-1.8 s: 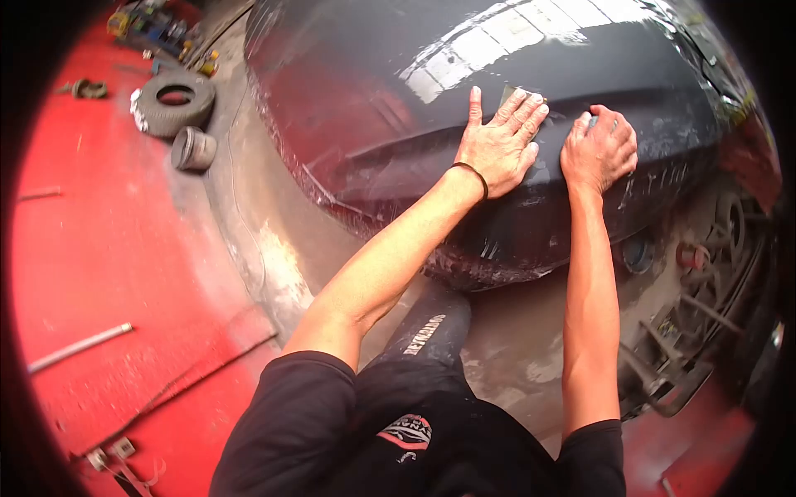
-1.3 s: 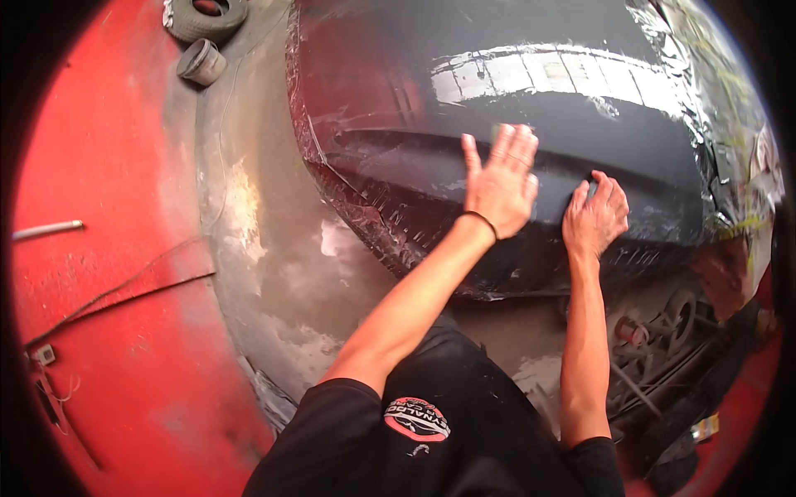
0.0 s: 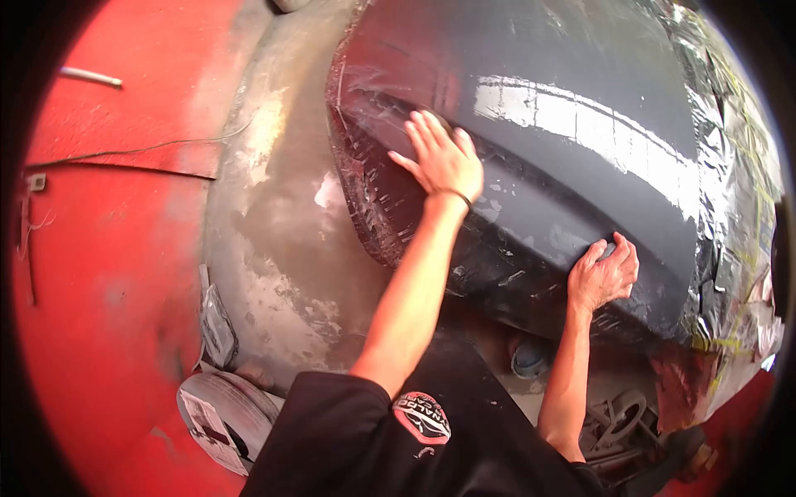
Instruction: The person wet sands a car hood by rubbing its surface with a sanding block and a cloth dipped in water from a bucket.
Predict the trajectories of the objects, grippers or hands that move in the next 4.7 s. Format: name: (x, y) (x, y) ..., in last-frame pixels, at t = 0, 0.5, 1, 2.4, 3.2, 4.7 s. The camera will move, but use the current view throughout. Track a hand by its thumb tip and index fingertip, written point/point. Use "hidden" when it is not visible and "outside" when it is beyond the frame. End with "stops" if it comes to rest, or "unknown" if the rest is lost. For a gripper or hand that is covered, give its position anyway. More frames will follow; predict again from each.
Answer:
olive-grey sandpaper block: (435, 124) (384, 101) (399, 61) hidden outside hidden
crumpled light blue cloth: (608, 250) (609, 250) (609, 253) (671, 100) (662, 197) (666, 208)
left hand: (460, 131)/(421, 113) (399, 105)/(372, 94) (418, 81)/(403, 57) (579, 142)/(595, 115) (538, 20)/(538, 5) (400, 0)/outside
right hand: (603, 243)/(618, 235) (604, 244)/(617, 234) (603, 244)/(617, 235) (657, 83)/(660, 101) (654, 189)/(668, 186) (661, 200)/(671, 199)

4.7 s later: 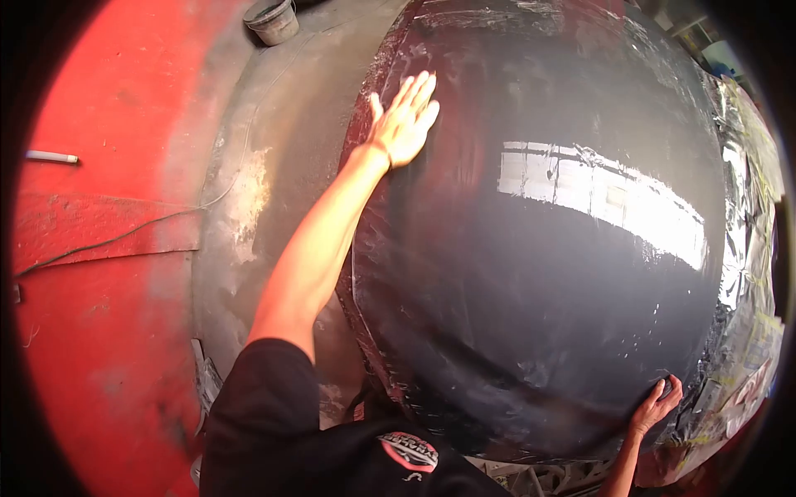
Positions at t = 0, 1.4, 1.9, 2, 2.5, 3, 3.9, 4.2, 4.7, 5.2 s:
olive-grey sandpaper block: hidden (466, 259) (511, 331) hidden hidden hidden (480, 285) hidden hidden hidden
crumpled light blue cloth: (665, 389) (666, 385) (668, 383) (668, 384) (668, 383) (666, 386) (667, 384) (665, 385) (664, 408) outside
left hand: (436, 109)/(431, 79) (496, 298)/(492, 253) (525, 374)/(529, 333) (465, 325)/(451, 283) (428, 290)/(406, 252) (434, 234)/(415, 195) (500, 329)/(504, 286) (502, 258)/(498, 212) (535, 330)/(536, 290) (501, 309)/(492, 270)
right hand: (664, 383)/(673, 377) (665, 378)/(674, 374) (665, 377)/(674, 373) (664, 378)/(674, 374) (665, 376)/(675, 372) (663, 378)/(673, 374) (664, 376)/(674, 372) (663, 378)/(673, 375) (663, 400)/(673, 394) outside

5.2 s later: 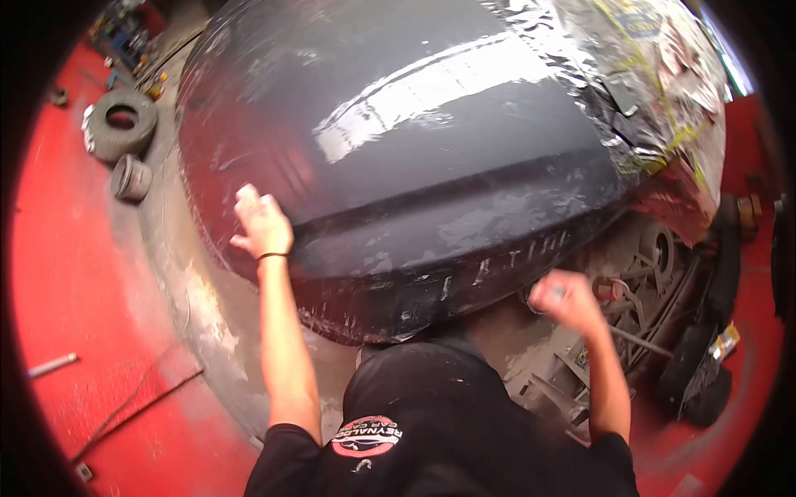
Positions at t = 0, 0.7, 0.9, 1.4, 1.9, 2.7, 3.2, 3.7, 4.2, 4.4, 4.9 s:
crumpled light blue cloth: (556, 293) (566, 391) (584, 383) (588, 397) (607, 332) (592, 335) (587, 363) (586, 350) (588, 346) (600, 318) (573, 222)
left hand: (276, 196)/(255, 184) (366, 181)/(332, 165) (402, 176)/(364, 161) (433, 170)/(399, 152) (587, 161)/(585, 133) (566, 99)/(553, 75) (573, 109)/(560, 83) (579, 119)/(568, 91) (583, 124)/(573, 96) (608, 159)/(593, 130) (574, 174)/(580, 169)
right hand: (536, 298)/(540, 301) (554, 396)/(551, 392) (570, 391)/(567, 390) (582, 402)/(577, 400) (598, 336)/(597, 337) (582, 338)/(583, 340) (578, 363)/(579, 364) (577, 350)/(578, 352) (579, 343)/(581, 346) (597, 306)/(596, 305) (599, 199)/(583, 161)

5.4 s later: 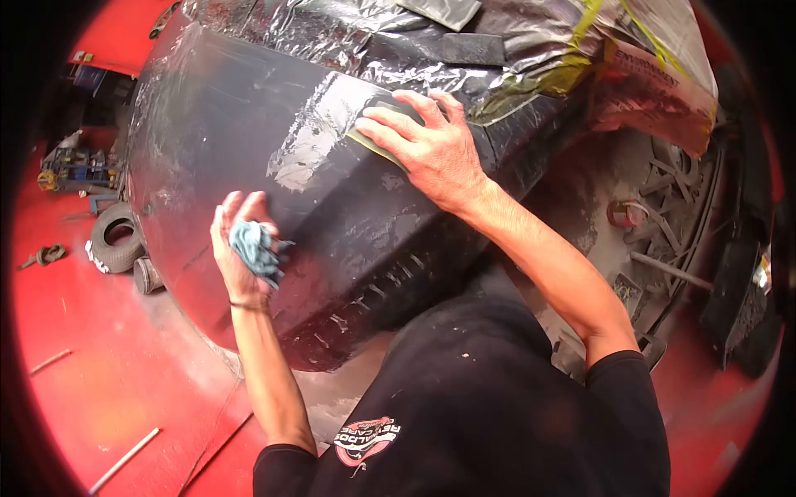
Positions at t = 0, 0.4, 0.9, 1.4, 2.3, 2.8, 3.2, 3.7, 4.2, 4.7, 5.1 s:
olive-grey sandpaper block: (377, 140) (395, 130) (370, 114) (323, 98) (287, 79) (262, 72) (263, 72) (266, 78) (296, 96) (326, 111) (369, 107)
crumpled light blue cloth: (257, 250) (221, 238) stops
left hand: (217, 210)/(240, 193) (238, 225)/(204, 216) (232, 225)/(203, 220) stops
right hand: (392, 147)/(369, 126) (414, 163)/(391, 124) (387, 133)/(364, 103) (348, 127)/(325, 95) (314, 97)/(293, 72) (278, 86)/(263, 62) (286, 90)/(271, 64) (290, 90)/(273, 71) (317, 115)/(293, 92) (343, 123)/(317, 98) (389, 133)/(362, 101)

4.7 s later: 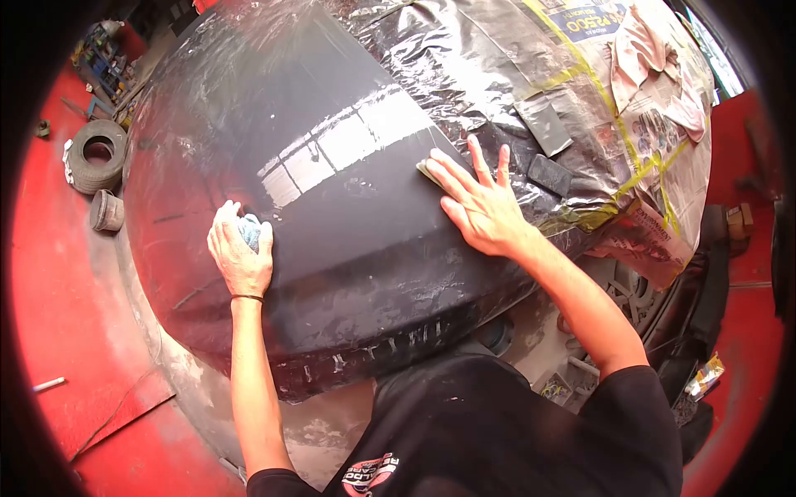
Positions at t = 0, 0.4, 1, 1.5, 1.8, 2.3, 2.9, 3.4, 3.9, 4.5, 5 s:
olive-grey sandpaper block: (430, 170) (467, 187) (386, 158) (367, 105) (388, 185) (457, 178) (357, 213) (424, 207) (445, 180) (410, 136) (337, 90)
right hand: (441, 190)/(427, 153) (473, 217)/(463, 179) (409, 178)/(388, 149) (383, 130)/(368, 105) (407, 205)/(388, 172) (466, 207)/(452, 170) (377, 247)/(372, 205) (432, 246)/(431, 202) (451, 214)/(439, 177) (426, 165)/(416, 130) (350, 96)/(335, 75)

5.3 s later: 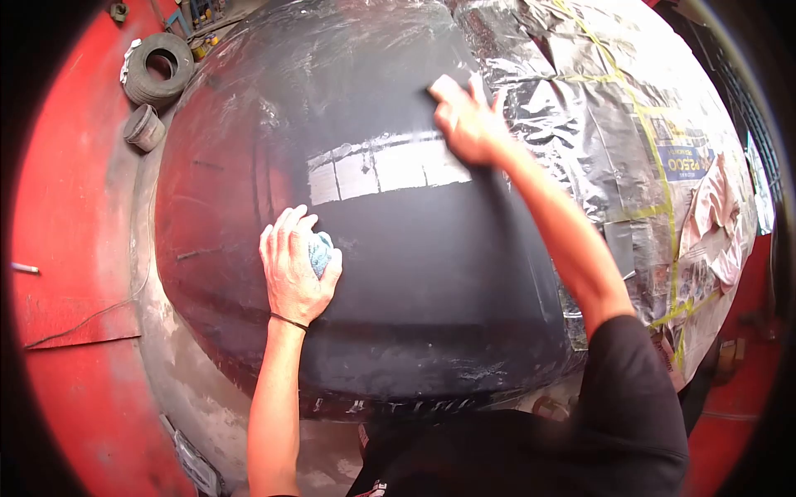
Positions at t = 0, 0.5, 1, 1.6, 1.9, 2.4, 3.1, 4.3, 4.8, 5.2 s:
olive-grey sandpaper block: (435, 93) (386, 117) (426, 180) (367, 284) (439, 216) hidden hidden hidden hidden hidden
crumpled light blue cloth: (320, 253) (319, 253) (319, 253) (317, 252) (315, 249) (313, 248) (313, 249) (252, 214) (209, 243) (219, 274)
left hand: (334, 252)/(312, 216) (333, 252)/(308, 218) (333, 252)/(307, 218) (331, 251)/(306, 218) (327, 250)/(303, 216) (328, 247)/(304, 213) (328, 247)/(307, 212) (267, 200)/(253, 202) (220, 240)/(193, 228) (232, 269)/(218, 253)
right hand: (439, 116)/(433, 93) (395, 146)/(386, 115) (438, 213)/(429, 181) (400, 301)/(384, 266) (451, 247)/(447, 211) (507, 309)/(519, 274) (505, 242)/(496, 205) (360, 196)/(340, 165) (312, 189)/(300, 159) (379, 413)/(353, 372)

